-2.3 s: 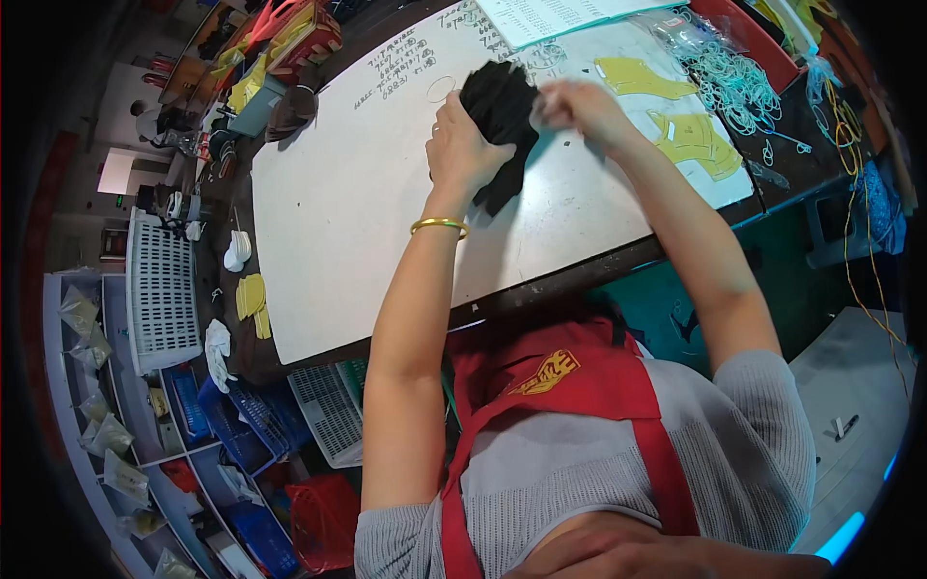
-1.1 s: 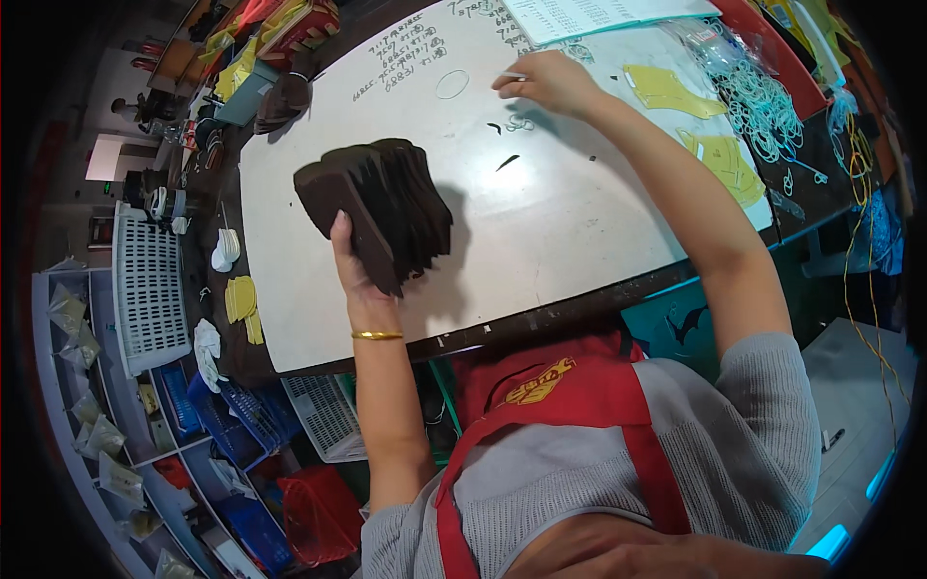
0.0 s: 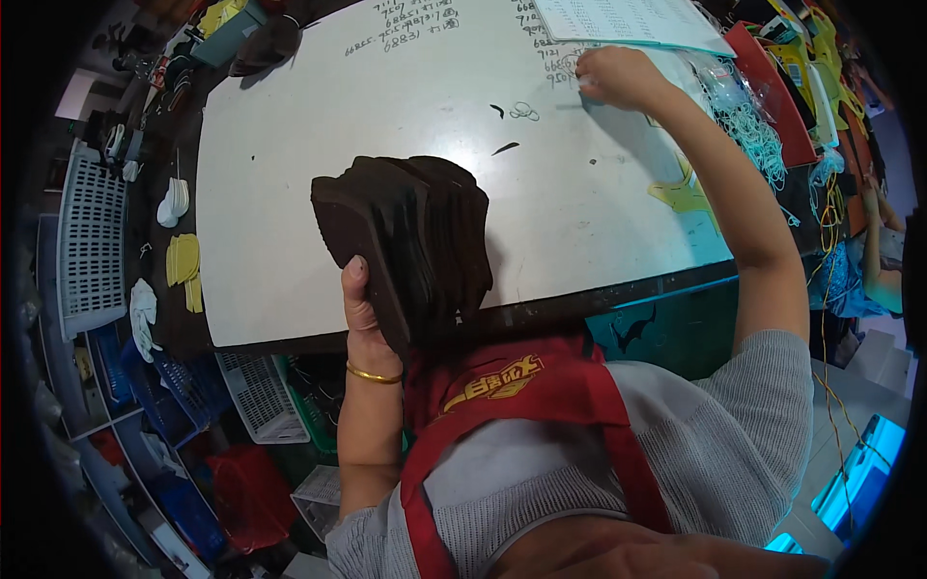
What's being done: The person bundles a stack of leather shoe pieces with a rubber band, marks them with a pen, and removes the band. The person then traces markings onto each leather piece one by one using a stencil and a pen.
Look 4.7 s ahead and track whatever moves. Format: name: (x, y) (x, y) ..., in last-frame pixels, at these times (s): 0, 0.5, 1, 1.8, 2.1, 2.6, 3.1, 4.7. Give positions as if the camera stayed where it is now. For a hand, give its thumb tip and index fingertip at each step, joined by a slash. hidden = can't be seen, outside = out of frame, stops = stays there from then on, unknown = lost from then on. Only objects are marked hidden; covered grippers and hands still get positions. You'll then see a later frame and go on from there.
stack of dark brown leather pieces: (407, 243) (413, 256) (436, 278) (488, 276) (459, 290) (457, 261) (451, 284) (472, 374)
white rubber band: hidden hidden hidden hidden (538, 222) (434, 319) (440, 350) (495, 431)
left hand: (348, 261)/(395, 211) (333, 291)/(395, 221) (383, 322)/(425, 246) (435, 307)/(488, 262) (410, 352)/(466, 258) (464, 288)/(448, 222) (449, 343)/(455, 283) (363, 413)/(486, 319)
right hand: (588, 77)/(593, 76) (489, 206)/(505, 206) (512, 235)/(519, 234) (503, 241)/(505, 256) (540, 186)/(524, 220) (484, 396)/(470, 353) (485, 349)/(483, 288) (477, 196)/(421, 184)

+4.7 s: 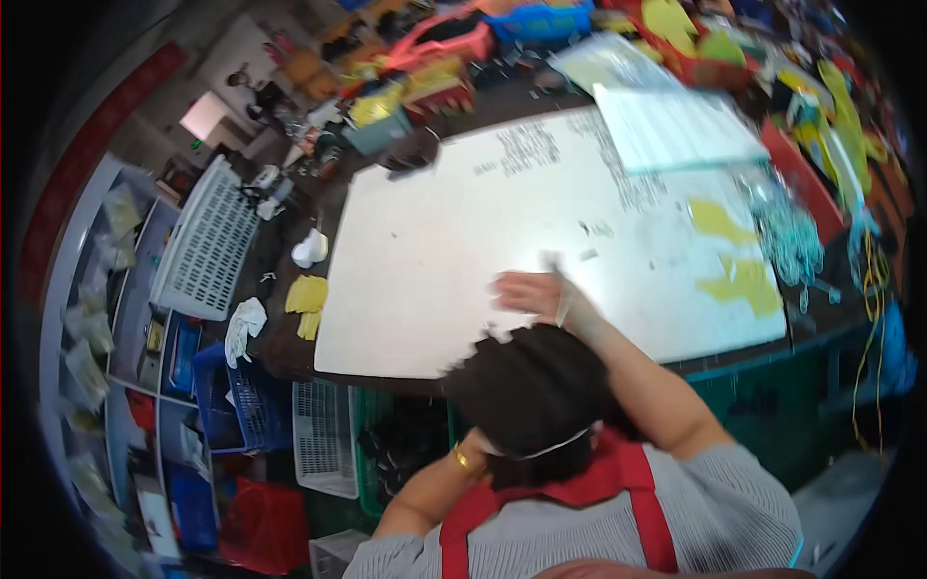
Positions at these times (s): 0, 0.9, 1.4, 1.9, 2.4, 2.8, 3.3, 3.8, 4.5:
stack of dark brown leather pieces: (529, 401) (478, 215) (465, 261) (438, 337) (331, 476) (342, 447) (474, 387) (458, 397) (479, 386)
white rubber band: (539, 450) (441, 168) (446, 245) (438, 317) (320, 472) (335, 445) (464, 386) (448, 398) (469, 382)
thin white marking pen: (559, 289) (481, 198) (573, 263) (588, 310) (592, 308) (595, 307) (509, 343) (490, 371) (518, 392)
left hand: (440, 418)/(544, 362) (467, 164)/(491, 172) (431, 236)/(483, 225) (379, 340)/(459, 295) (321, 471)/(319, 468) (342, 448)/(324, 448) (463, 396)/(452, 362) (444, 404)/(439, 372) (472, 394)/(449, 359)
right hand: (550, 287)/(510, 278) (500, 190)/(457, 197) (498, 246)/(492, 222) (541, 304)/(543, 300) (620, 256)/(620, 270) (615, 248)/(590, 291) (503, 339)/(492, 336) (453, 384)/(461, 376) (479, 393)/(490, 383)

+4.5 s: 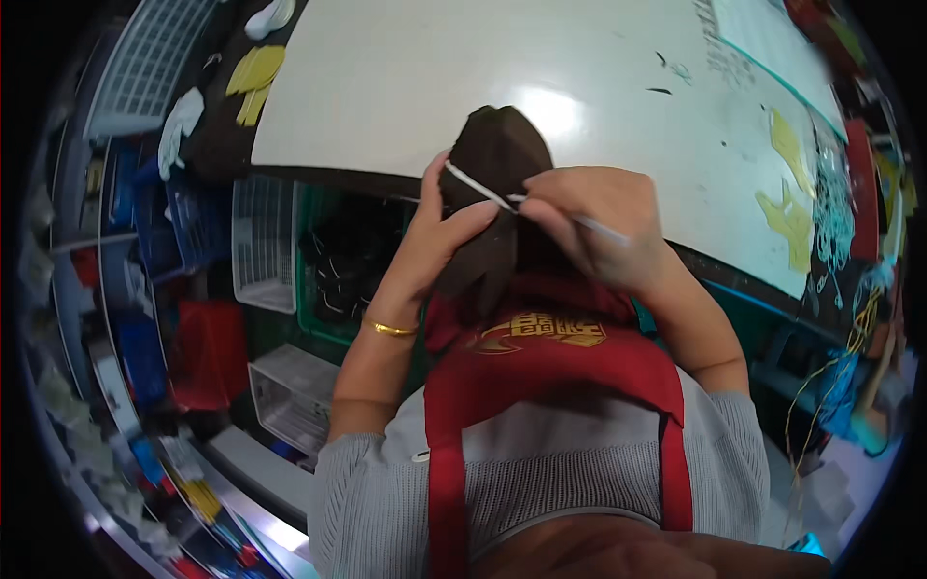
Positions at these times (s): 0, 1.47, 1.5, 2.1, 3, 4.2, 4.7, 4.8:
stack of dark brown leather pieces: hidden outside outside (631, 11) (660, 58) (611, 37) (601, 46) (599, 43)
white rubber band: hidden hidden hidden (601, 5) (616, 35) (675, 65) stops
thin white marking pen: (579, 220) (601, 127) (603, 124) (656, 51) (643, 16) (623, 127) (613, 99) (613, 93)
left hand: (488, 204)/(454, 153) outside outside (508, 18)/(503, 6) (587, 97)/(575, 9) (563, 44)/(566, 9) (565, 61)/(568, 14) (562, 65)/(566, 17)
right hand: (519, 205)/(544, 196) (593, 120)/(596, 115) (594, 120)/(597, 115) (623, 33)/(624, 26) (616, 26)/(616, 41) (621, 111)/(614, 71) (621, 117)/(603, 55) (619, 114)/(605, 57)

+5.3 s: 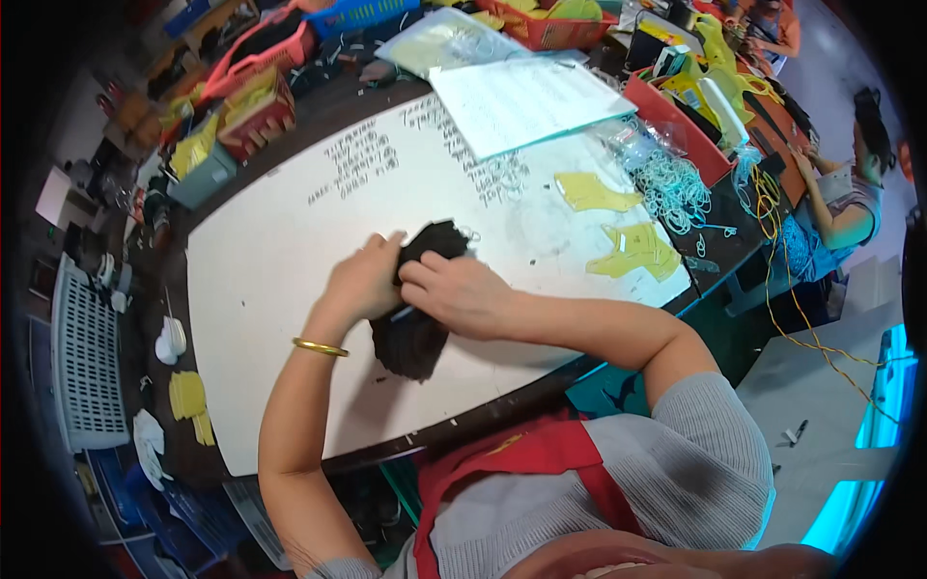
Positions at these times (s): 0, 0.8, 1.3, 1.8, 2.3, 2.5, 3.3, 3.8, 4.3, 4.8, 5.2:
stack of dark brown leather pieces: (417, 304) (389, 196) (380, 177) (378, 176) (364, 301) (427, 326) (364, 275) (356, 304) stops
small batch of brown leather pieces: hidden (320, 221) (307, 214) (295, 280) stops
thin white marking pen: (403, 311) hidden hidden hidden (417, 279) (454, 264) (583, 216) (577, 251) (570, 293) (559, 342) (533, 313)
yellow slotted stencil: (632, 250) (632, 250) (632, 250) (632, 250) (632, 250) (632, 250) (632, 250) (632, 250) (625, 253) (489, 374) (467, 365)
single brown leather piece: hidden hidden hidden hidden hidden hidden hidden (355, 294) (436, 368) stops
left hand: (400, 287)/(397, 235) (333, 199)/(338, 189) (343, 195)/(342, 188) (336, 286)/(351, 293) (373, 291)/(352, 275) (409, 341)/(410, 321) (349, 321)/(337, 239) (372, 337)/(378, 309) (434, 394)/(448, 373) (531, 398)/(514, 359) (466, 430)/(466, 415)
right hand: (432, 307)/(418, 292) (378, 193)/(382, 189) (372, 175)/(367, 165) (384, 189)/(394, 153) (372, 268)/(386, 280) (402, 245)/(401, 293) (567, 227)/(567, 211) (606, 190)/(608, 172) (648, 242)/(643, 216) (531, 375)/(528, 373) (505, 339)/(501, 337)

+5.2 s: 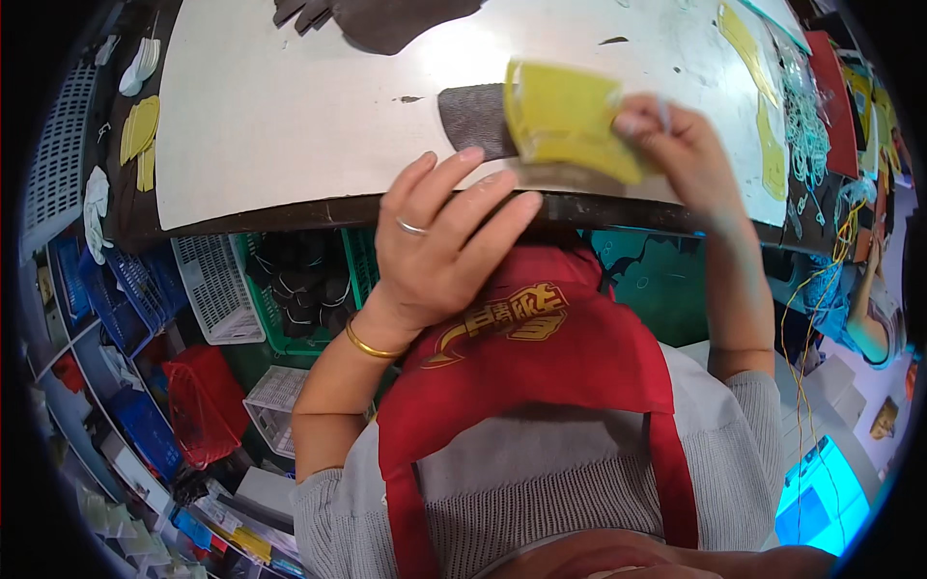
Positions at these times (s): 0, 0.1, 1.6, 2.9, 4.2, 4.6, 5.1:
thin white marking pen: (663, 116) (655, 84) (633, 112) (543, 130) (563, 107) (740, 71) (580, 117)
yellow slotted stencil: (568, 120) (543, 95) (507, 116) (466, 112) (513, 110) (627, 12) (489, 123)
left hand: (505, 221)/(520, 197) (493, 206)/(496, 186) (480, 174)/(516, 139) (549, 209)/(539, 164) (525, 179)/(537, 155) (492, 164)/(502, 124) (480, 184)/(488, 155)
right hand: (613, 124)/(598, 121) (602, 95)/(592, 89) (598, 129)/(604, 110) (491, 144)/(505, 126) (563, 131)/(581, 128) (699, 62)/(686, 55) (560, 127)/(558, 117)

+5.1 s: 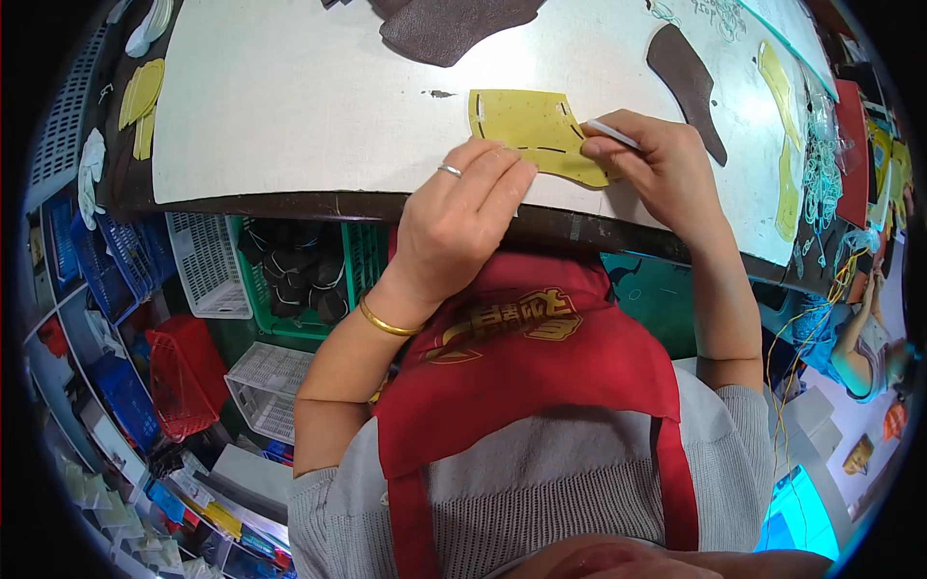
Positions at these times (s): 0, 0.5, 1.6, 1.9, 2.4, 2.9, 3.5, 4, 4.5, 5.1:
thin white marking pen: (614, 135) (653, 130) (589, 98) (623, 137) (634, 124) (718, 115) (669, 122) (627, 129) (671, 125) (563, 102)
yellow slotted stencil: (533, 133) (539, 128) (515, 126) (533, 130) (528, 131) (534, 127) (701, 87) (551, 128) (554, 126) (511, 119)
left hand: (506, 192)/(519, 163) (515, 187)/(545, 157) (579, 225)/(587, 175) (573, 220)/(584, 176) (578, 205)/(585, 170) (563, 194)/(598, 155) (498, 110)/(501, 80) (524, 176)/(540, 156) (525, 180)/(558, 150) (572, 213)/(570, 166)
right hand: (594, 142)/(591, 131) (627, 154)/(629, 136) (512, 113)/(526, 107) (577, 139)/(603, 135) (592, 121)/(603, 119) (666, 127)/(666, 132) (736, 125)/(734, 121) (608, 144)/(606, 134) (641, 150)/(644, 130) (535, 103)/(534, 109)

